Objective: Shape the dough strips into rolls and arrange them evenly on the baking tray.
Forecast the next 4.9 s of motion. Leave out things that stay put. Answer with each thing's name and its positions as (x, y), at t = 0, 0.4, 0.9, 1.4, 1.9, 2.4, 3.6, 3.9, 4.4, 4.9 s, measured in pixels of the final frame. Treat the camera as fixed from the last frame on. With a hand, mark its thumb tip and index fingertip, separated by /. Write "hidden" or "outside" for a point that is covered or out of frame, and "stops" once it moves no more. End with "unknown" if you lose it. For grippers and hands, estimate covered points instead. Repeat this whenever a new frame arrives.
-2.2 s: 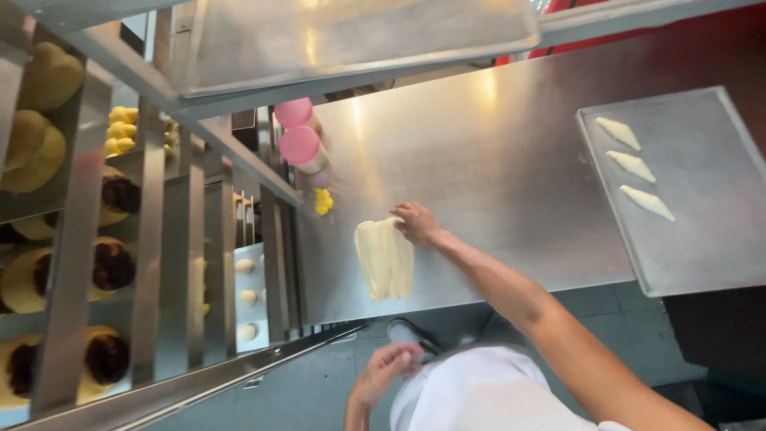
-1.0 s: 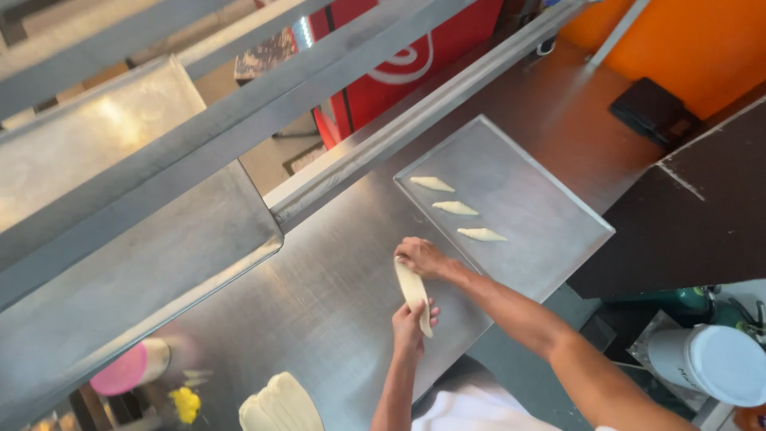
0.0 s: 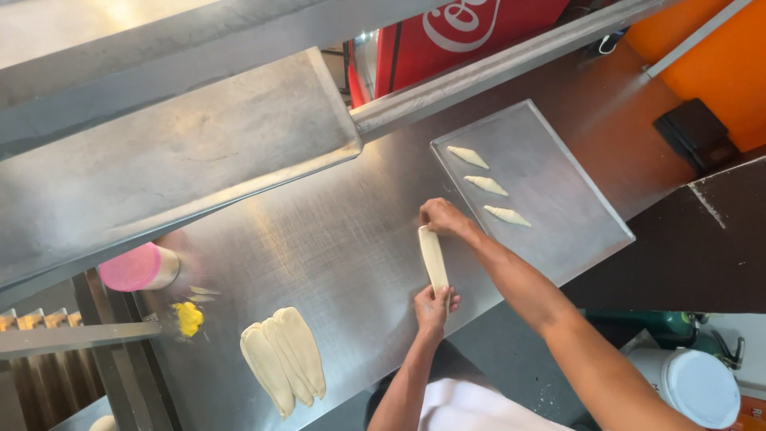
dough strip shaped into a roll: (433, 263) (436, 268) (435, 268) (437, 275) (436, 269) (437, 266) (429, 255) (433, 254) (434, 281) (429, 253)
left hand: (446, 286)/(448, 286) (449, 291)/(450, 291) (450, 298)/(455, 304) (449, 294)/(452, 300) (451, 296)/(453, 301) (452, 281)/(455, 288) (443, 266)/(444, 275) (443, 266)/(447, 276) (451, 302)/(456, 307) (440, 268)/(441, 268)
right hand: (431, 225)/(424, 222) (422, 212)/(420, 223) (405, 193)/(413, 178) (404, 215)/(411, 194) (396, 196)/(405, 177) (430, 245)/(422, 243) (434, 237)/(415, 223) (401, 201)/(401, 185) (439, 273)/(426, 253) (396, 203)/(396, 190)

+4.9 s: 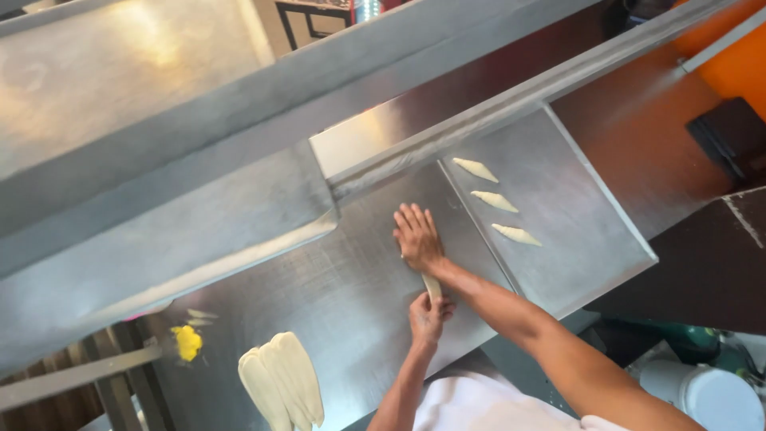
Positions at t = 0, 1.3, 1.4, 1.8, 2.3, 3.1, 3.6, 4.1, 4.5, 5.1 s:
dough strip shaped into a roll: (431, 283) (427, 292) (424, 290) (418, 272) (423, 278) (418, 265) (417, 272) (417, 274) (413, 272) (426, 313)
left hand: (442, 298)/(444, 296) (441, 325)/(447, 332) (446, 338)/(452, 343) (431, 294)/(433, 296) (439, 322)/(445, 325) (431, 297)/(424, 291) (433, 303)/(428, 300) (436, 292)/(441, 302) (436, 303)/(439, 300) (443, 340)/(448, 354)
right hand: (395, 230)/(396, 214) (398, 258)/(406, 233) (408, 297)/(415, 269) (420, 271)/(410, 260) (397, 246)/(403, 226) (442, 262)/(429, 253) (434, 271)/(422, 260) (422, 275)/(409, 258) (398, 247)/(399, 232) (424, 321)/(418, 298)

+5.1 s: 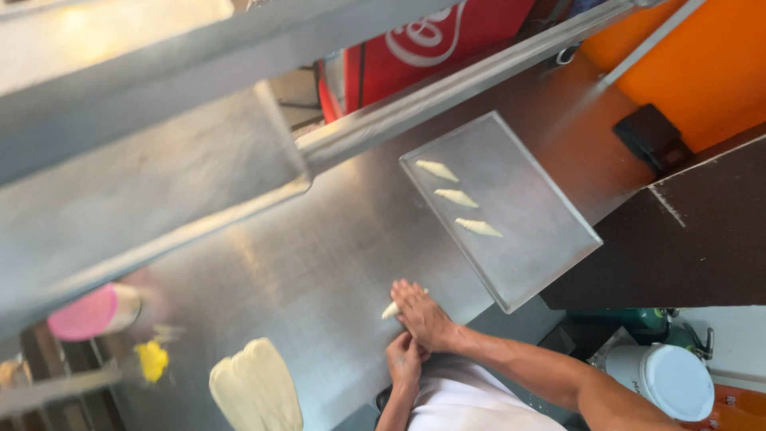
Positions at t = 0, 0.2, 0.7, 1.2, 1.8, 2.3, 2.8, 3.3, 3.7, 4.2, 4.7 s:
dough strip shaped into a roll: (400, 306) (395, 294) (385, 269) (382, 277) (391, 299) (382, 289) (383, 311) (453, 300) (539, 257) (540, 243) (540, 249)
left hand: (418, 331)/(423, 343) (409, 308)/(415, 309) (402, 295)/(396, 292) (408, 319)/(403, 315) (405, 316)/(400, 312) (402, 308)/(397, 305) (403, 336)/(398, 330) (430, 321)/(421, 311) (492, 284)/(483, 274) (533, 247)/(528, 245) (533, 257)/(529, 258)
right hand: (398, 315)/(391, 293) (404, 303)/(392, 286) (367, 242)/(367, 233) (368, 260)/(375, 244) (399, 299)/(387, 288) (371, 263)/(369, 257) (375, 302)/(376, 278) (457, 312)/(458, 284) (541, 263)/(539, 245) (541, 250)/(531, 240) (534, 259)/(536, 248)

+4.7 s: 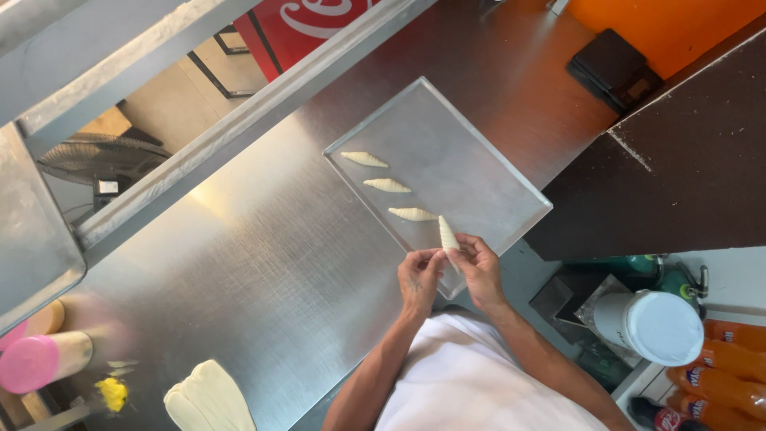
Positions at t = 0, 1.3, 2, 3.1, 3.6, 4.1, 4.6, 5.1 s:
dough strip: hidden hidden hidden hidden hidden (196, 417) outside (287, 338)
left hand: (443, 252)/(441, 253) (403, 210)/(409, 185) (374, 202)/(375, 175) (375, 378)/(381, 372) outside outside outside (289, 345)/(303, 335)
right hand: (451, 250)/(455, 236) (444, 255)/(441, 239) (453, 253)/(457, 230) (408, 256)/(406, 248) (207, 376)/(195, 373) (168, 392)/(163, 392) (173, 429)/outside (266, 298)/(260, 295)

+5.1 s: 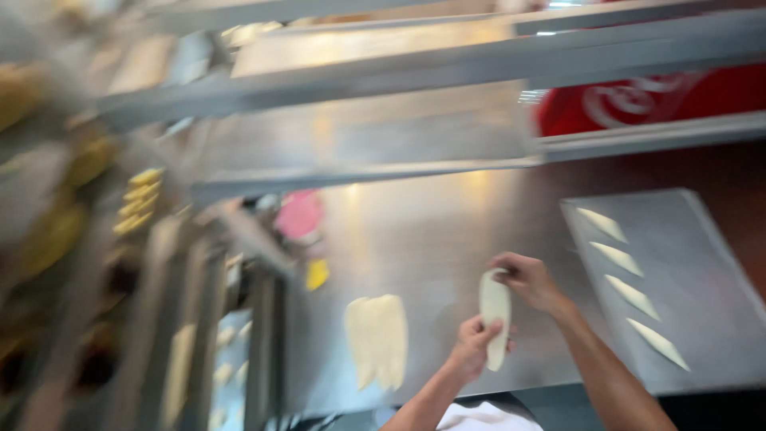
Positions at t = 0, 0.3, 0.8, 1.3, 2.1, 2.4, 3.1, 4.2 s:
dough strip: (496, 316) (506, 301) (507, 303) (506, 308) (509, 312) (508, 317) (511, 309) (509, 309)
left hand: (501, 322)/(505, 323) (513, 310)/(512, 312) (513, 325)/(514, 327) (515, 332)/(517, 333) (514, 337)/(516, 337) (517, 340)/(517, 347) (520, 340)/(520, 347) (515, 339)/(516, 342)
right hand: (495, 275)/(492, 269) (503, 260)/(502, 256) (502, 255)/(502, 251) (510, 275)/(505, 273) (500, 241)/(498, 237) (490, 243)/(497, 230) (493, 232)/(501, 219) (493, 231)/(501, 218)

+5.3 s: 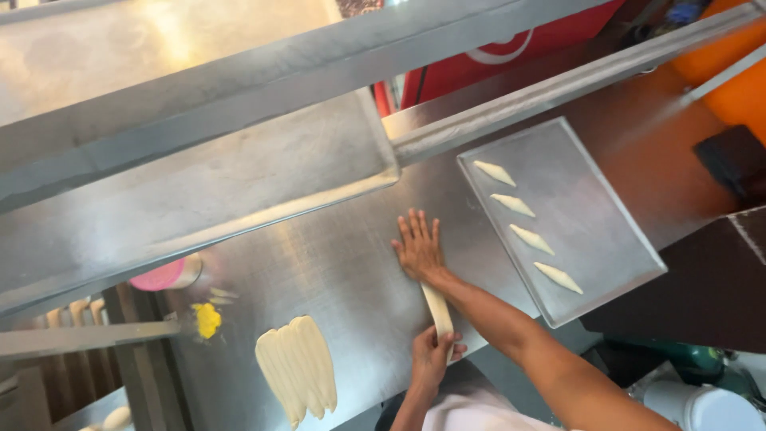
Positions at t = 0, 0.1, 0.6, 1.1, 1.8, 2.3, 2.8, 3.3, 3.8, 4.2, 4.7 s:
dough strip: (437, 308) (436, 301) (434, 318) (443, 286) (447, 315) (445, 280) (448, 312) (442, 268) (450, 309) (444, 267) (450, 296)
left hand: (452, 328)/(455, 332) (456, 337)/(459, 341) (453, 349)/(460, 345) (458, 304)/(460, 305) (465, 341)/(470, 339) (459, 303)/(460, 309) (466, 339)/(469, 342) (457, 305)/(458, 302) (466, 345)/(473, 351) (461, 300)/(466, 305) (470, 339)/(473, 346)
right hand: (394, 242)/(400, 218) (388, 222)/(397, 201) (430, 296)/(420, 282) (423, 237)/(424, 221) (447, 308)/(440, 294) (411, 217)/(417, 199) (451, 303)/(441, 293) (413, 211)/(418, 197) (460, 306)/(444, 290) (425, 237)/(425, 225) (448, 302)/(447, 282)

